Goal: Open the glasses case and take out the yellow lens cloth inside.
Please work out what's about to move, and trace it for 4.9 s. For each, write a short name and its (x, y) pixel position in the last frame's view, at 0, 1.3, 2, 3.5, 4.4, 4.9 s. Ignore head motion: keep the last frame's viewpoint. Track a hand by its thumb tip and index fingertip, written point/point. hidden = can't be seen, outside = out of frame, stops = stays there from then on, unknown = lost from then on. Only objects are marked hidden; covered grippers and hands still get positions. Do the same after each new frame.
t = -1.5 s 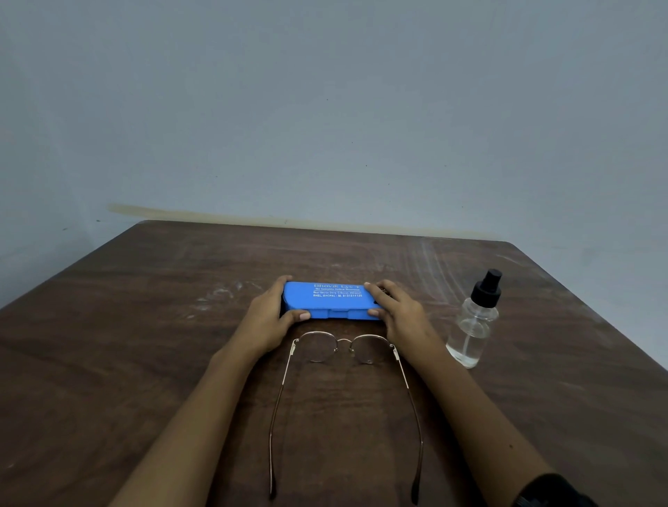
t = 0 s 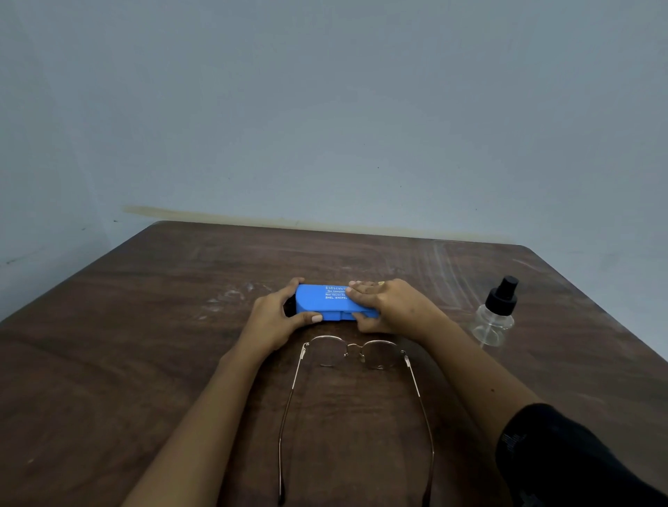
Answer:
blue glasses case: (336, 302) (347, 302) stops
left hand: (321, 311)/(303, 271) (316, 323)/(306, 279) (318, 325)/(301, 280) (314, 299)/(314, 291) (313, 293)/(312, 292) (307, 292)/(307, 291)
right hand: (367, 330)/(355, 304) (395, 272)/(391, 272) (397, 278)/(397, 264) (392, 302)/(391, 298) (391, 300)/(390, 301) (394, 294)/(393, 297)

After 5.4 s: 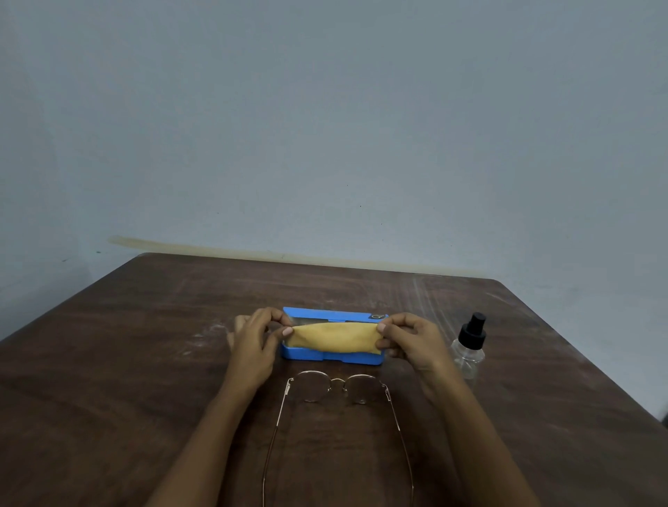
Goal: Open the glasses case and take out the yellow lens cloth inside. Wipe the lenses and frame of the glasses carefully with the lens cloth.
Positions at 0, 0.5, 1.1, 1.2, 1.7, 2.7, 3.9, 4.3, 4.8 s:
yellow lens cloth: (334, 337) (329, 330) (341, 337) (340, 337) (340, 316) (365, 332) (404, 345) (437, 341) (356, 385)
metal-framed glasses: (337, 384) (337, 384) (337, 384) (337, 384) (337, 384) (337, 384) (329, 387) (323, 370) (335, 370)
left hand: (288, 326)/(292, 327) (286, 307)/(280, 296) (326, 311)/(316, 301) (329, 312)/(320, 302) (354, 331)/(341, 304) (310, 320)/(318, 314) (282, 380)/(287, 386) (273, 366)/(277, 371) (288, 369)/(288, 370)
right hand: (378, 327)/(378, 327) (368, 324)/(368, 323) (353, 318)/(350, 309) (349, 321)/(345, 311) (362, 315)/(347, 303) (373, 315)/(361, 310) (417, 345)/(411, 339) (445, 344)/(443, 331) (349, 375)/(349, 365)

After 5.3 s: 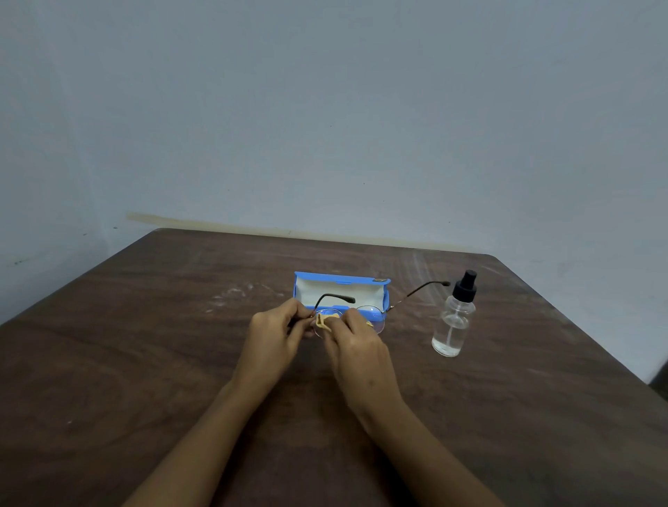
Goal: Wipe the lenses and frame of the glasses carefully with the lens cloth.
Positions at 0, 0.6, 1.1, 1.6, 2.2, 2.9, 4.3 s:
left hand: (308, 318)/(310, 324) (291, 321)/(302, 329) (284, 318)/(297, 322) (292, 317)/(300, 324) (292, 319)/(302, 326) (285, 318)/(296, 324) (289, 319)/(302, 326)
right hand: (326, 328)/(327, 330) (317, 330)/(317, 327) (325, 355)/(321, 342) (329, 341)/(313, 328) (325, 336)/(320, 325) (330, 349)/(327, 346) (321, 335)/(320, 326)

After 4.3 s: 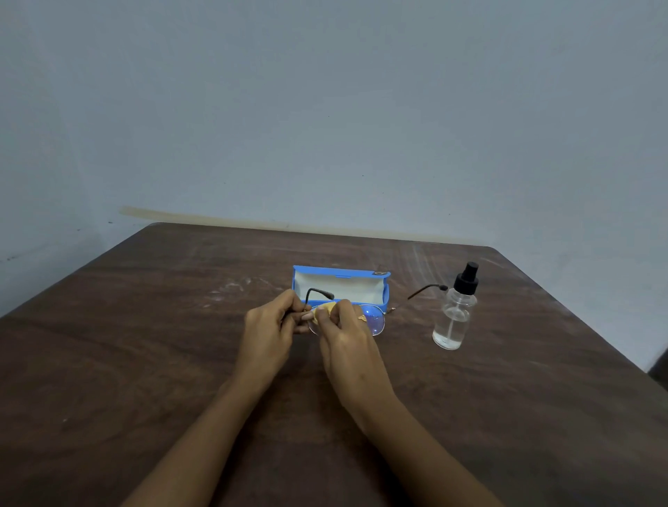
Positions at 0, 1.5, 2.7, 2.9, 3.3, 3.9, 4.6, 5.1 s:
yellow lens cloth: (326, 312) (369, 304) (362, 311) (359, 311) (351, 309) (349, 313) (354, 319) (363, 315)
metal-framed glasses: (352, 314) (334, 306) (336, 313) (335, 316) (330, 314) (326, 315) (321, 312) (332, 312)
left hand: (288, 314)/(301, 320) (272, 305)/(285, 310) (272, 313)/(289, 316) (276, 309)/(284, 316) (277, 308)/(280, 317) (276, 305)/(275, 314) (270, 305)/(272, 312) (269, 310)/(284, 312)
right hand: (321, 330)/(319, 320) (365, 316)/(364, 303) (354, 334)/(355, 321) (351, 340)/(352, 327) (354, 339)/(344, 318) (355, 333)/(339, 319) (358, 336)/(348, 329) (366, 349)/(362, 336)

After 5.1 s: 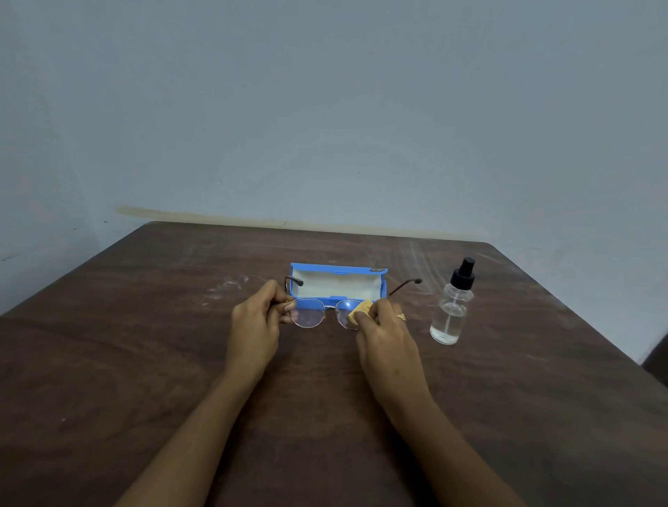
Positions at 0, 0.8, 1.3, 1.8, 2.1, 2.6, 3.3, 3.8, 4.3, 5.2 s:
yellow lens cloth: (361, 312) (360, 308) (354, 316) (353, 310) (371, 300) (379, 295) (329, 294) (321, 278) (315, 285) (312, 292)
metal-framed glasses: (330, 308) (329, 310) (325, 307) (333, 307) (331, 305) (329, 296) (330, 268) (341, 274) (336, 279) (341, 286)
left hand: (268, 307)/(282, 309) (277, 301)/(279, 310) (274, 300)/(277, 308) (279, 302)/(284, 311) (284, 295)/(285, 305) (287, 288)/(290, 290) (287, 288)/(294, 288) (297, 294)/(302, 296) (295, 300)/(309, 296) (297, 306)/(310, 299)
right hand: (364, 344)/(360, 332) (360, 341)/(358, 329) (358, 328)/(353, 333) (360, 330)/(355, 322) (380, 304)/(368, 292) (390, 294)/(385, 274) (332, 306)/(332, 298) (319, 292)/(318, 272) (314, 301)/(308, 284) (312, 306)/(308, 292)

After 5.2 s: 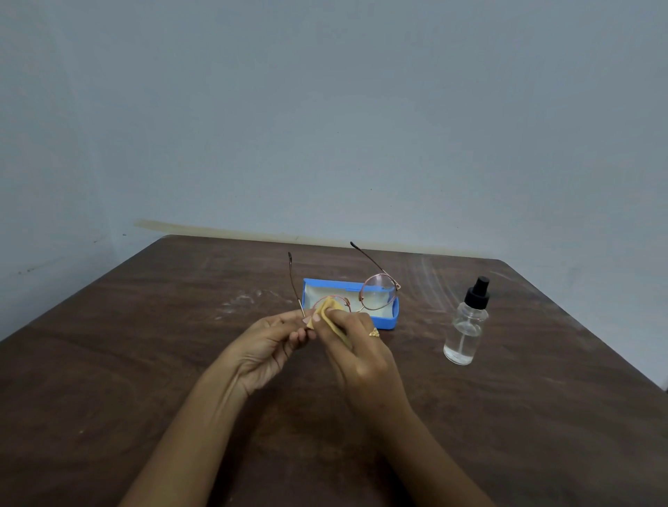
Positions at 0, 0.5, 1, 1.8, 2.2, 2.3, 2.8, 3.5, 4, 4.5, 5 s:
yellow lens cloth: (327, 310) (350, 307) (331, 309) (354, 306) (335, 316) (338, 317) (372, 299) (375, 298) (387, 298) (391, 294) (385, 293)
metal-framed glasses: (355, 304) (354, 299) (357, 309) (358, 307) (356, 305) (352, 302) (353, 308) (356, 311) (352, 308) (354, 314) (356, 318)
right hand: (327, 324)/(322, 310) (354, 320)/(347, 309) (330, 324)/(325, 312) (358, 318)/(350, 307) (339, 327)/(332, 318) (339, 328)/(333, 320) (383, 313)/(378, 298) (382, 314)/(375, 295) (394, 313)/(387, 298) (398, 308)/(395, 293) (391, 309)/(387, 292)

